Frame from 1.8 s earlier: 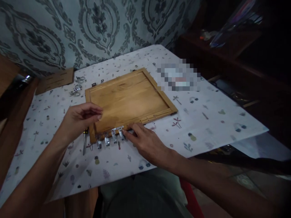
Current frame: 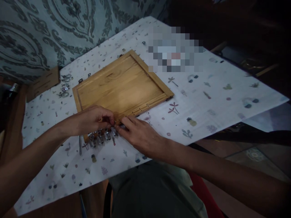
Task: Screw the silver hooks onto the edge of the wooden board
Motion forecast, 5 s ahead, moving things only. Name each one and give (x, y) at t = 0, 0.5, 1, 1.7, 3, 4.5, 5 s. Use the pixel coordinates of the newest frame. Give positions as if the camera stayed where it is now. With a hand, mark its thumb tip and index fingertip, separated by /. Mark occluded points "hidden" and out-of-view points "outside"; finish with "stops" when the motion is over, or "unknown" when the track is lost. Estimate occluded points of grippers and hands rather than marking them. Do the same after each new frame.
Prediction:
yellow and black screwdriver: (80, 143) (80, 143) (80, 143) (80, 143) (80, 143) (76, 134) (56, 144)
left hand: (112, 125)/(111, 128) (112, 125)/(110, 128) (113, 126)/(112, 128) (112, 126)/(111, 128) (114, 126)/(110, 126) (79, 122)/(77, 118) (51, 132)/(50, 129)

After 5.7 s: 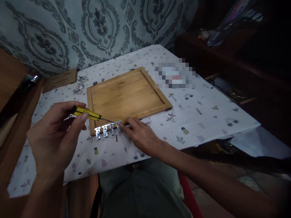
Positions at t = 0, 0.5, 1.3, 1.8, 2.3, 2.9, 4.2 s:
yellow and black screwdriver: (93, 114) (100, 116) (102, 115) (106, 114) stops
left hand: (89, 113)/(85, 104) (96, 115)/(95, 107) (98, 113)/(98, 104) (104, 113)/(106, 100) (103, 113)/(102, 99) (107, 115)/(107, 102) (107, 115)/(104, 99)

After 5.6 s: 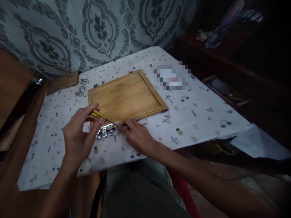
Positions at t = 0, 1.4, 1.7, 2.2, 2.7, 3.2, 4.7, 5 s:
left hand: (100, 118)/(99, 104) (104, 119)/(104, 105) (107, 120)/(107, 110) (105, 118)/(107, 109) (107, 117)/(106, 107) (106, 117)/(104, 106) (103, 114)/(101, 102) (103, 114)/(101, 102)

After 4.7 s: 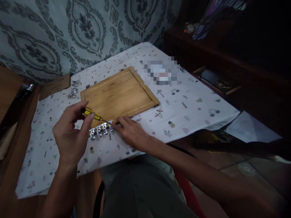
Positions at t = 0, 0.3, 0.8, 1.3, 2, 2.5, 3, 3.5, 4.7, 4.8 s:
left hand: (92, 114)/(89, 102) (92, 114)/(89, 101) (94, 113)/(93, 102) (95, 113)/(91, 101) (99, 114)/(93, 101) (94, 113)/(87, 100) (94, 113)/(86, 101) (96, 113)/(90, 102) (98, 115)/(95, 103) (98, 115)/(95, 102)

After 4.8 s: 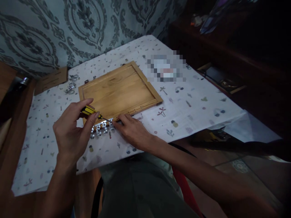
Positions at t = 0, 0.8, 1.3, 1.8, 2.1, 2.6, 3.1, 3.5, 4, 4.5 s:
yellow and black screwdriver: (94, 113) (95, 114) (96, 115) (85, 119) (79, 121) (70, 125) stops
right hand: (120, 127)/(115, 123) (120, 127)/(115, 124) (120, 128)/(114, 123) (121, 127)/(114, 122) (124, 128)/(113, 122) (122, 129)/(113, 123) (122, 128)/(113, 123) (124, 126)/(113, 123) (127, 126)/(112, 123) (128, 125)/(112, 122)

